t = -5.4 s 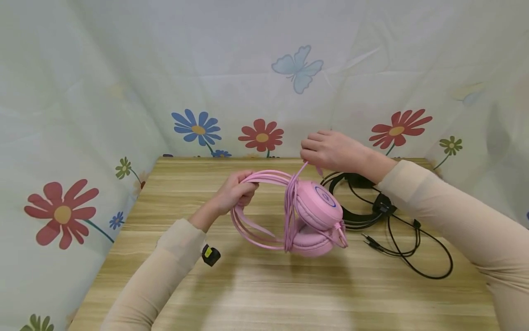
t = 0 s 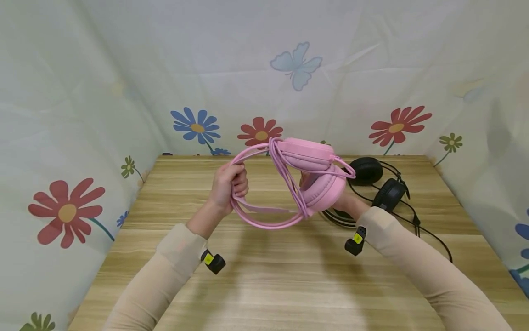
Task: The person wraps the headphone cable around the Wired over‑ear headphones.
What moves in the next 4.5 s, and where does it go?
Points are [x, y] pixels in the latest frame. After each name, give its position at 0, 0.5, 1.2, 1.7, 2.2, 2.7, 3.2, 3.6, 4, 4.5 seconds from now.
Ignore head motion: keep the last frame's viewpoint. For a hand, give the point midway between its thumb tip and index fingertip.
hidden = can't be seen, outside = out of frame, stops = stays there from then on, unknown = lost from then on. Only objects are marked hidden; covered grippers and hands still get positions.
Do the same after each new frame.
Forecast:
pink over-ear headphones: [289, 181] [279, 170] [255, 157] [255, 164] [260, 175] [266, 182] [265, 184] stops
left hand: [246, 172] [233, 166] [220, 164] [224, 169] [231, 175] [239, 179] [239, 183] [239, 188] stops

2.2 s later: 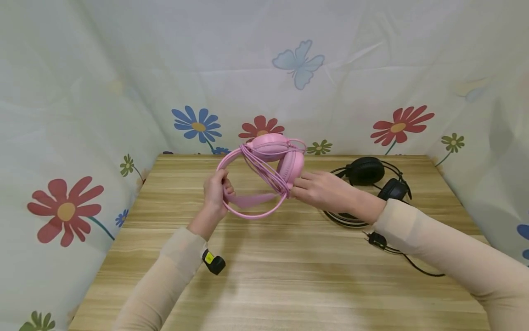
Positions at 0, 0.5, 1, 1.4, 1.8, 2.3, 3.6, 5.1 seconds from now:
pink over-ear headphones: [263, 174] [268, 181] [267, 183] [266, 183] [265, 184] [265, 185] [257, 188] [232, 180]
left hand: [233, 174] [241, 178] [241, 182] [241, 187] [241, 188] [241, 191] [237, 196] [218, 188]
right hand: [294, 193] [295, 198] [294, 194] [295, 185] [289, 183] [297, 184] [284, 185] [257, 177]

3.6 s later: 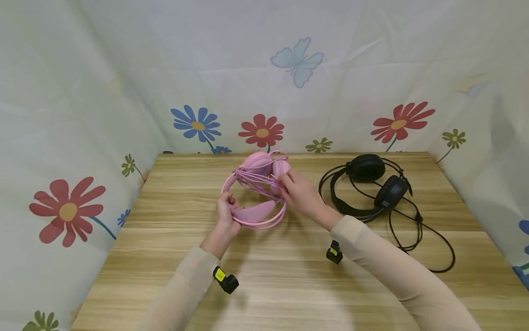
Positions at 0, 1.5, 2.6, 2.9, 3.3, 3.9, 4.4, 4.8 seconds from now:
pink over-ear headphones: [257, 187] [232, 178] stops
left hand: [237, 195] [218, 187] [212, 190] [215, 185] [216, 184] [223, 182] [234, 186] [239, 189]
right hand: [284, 184] [257, 175] [250, 178] [250, 179] [254, 179] [274, 181] [295, 179] [319, 178]

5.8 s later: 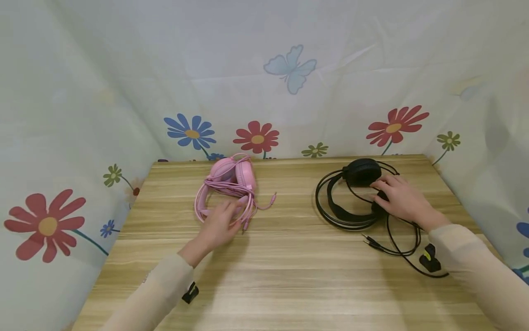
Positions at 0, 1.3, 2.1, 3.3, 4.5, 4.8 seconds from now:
black over-ear headphones: [360, 193] [358, 194] [351, 191] [320, 187] [302, 193] [298, 194]
left hand: [245, 211] [268, 222] [274, 223] [280, 207] [277, 197] [271, 198]
right hand: [373, 192] [385, 198] [376, 203] [353, 200] [332, 203] [329, 205]

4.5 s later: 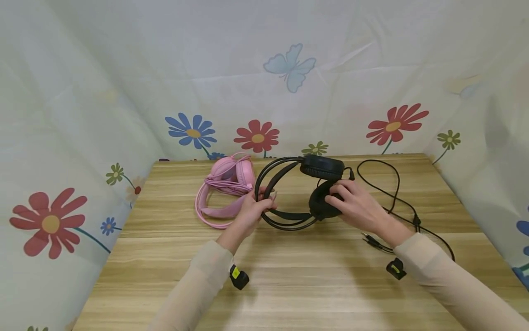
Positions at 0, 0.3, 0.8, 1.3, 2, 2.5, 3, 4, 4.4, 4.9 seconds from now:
black over-ear headphones: [302, 191] [298, 192] [293, 193] [286, 188] [281, 188] [283, 193] [281, 196] [276, 199] [279, 201] [284, 205]
left hand: [277, 195] [271, 196] [263, 190] [258, 183] [252, 179] [250, 183] [249, 186] [247, 189] [249, 192] [256, 193]
right hand: [332, 201] [329, 203] [323, 209] [320, 208] [333, 190] [327, 194] [332, 191] [347, 180] [342, 172] [326, 180]

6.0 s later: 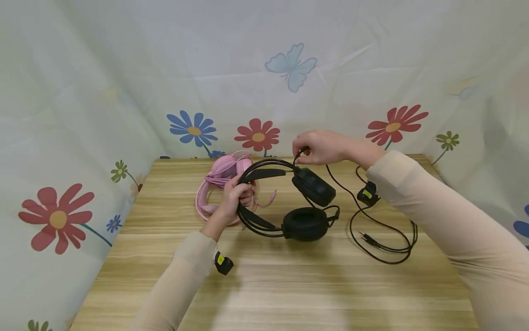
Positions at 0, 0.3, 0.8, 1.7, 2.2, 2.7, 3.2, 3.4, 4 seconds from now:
black over-ear headphones: [286, 199] [284, 201] [287, 201] [293, 186] [278, 171] [265, 163] [263, 168] [262, 169] [257, 167]
left hand: [257, 186] [252, 187] [252, 186] [254, 175] [244, 170] [232, 166] [230, 167] stops
right hand: [301, 162] [297, 163] [298, 164] [291, 181] unknown

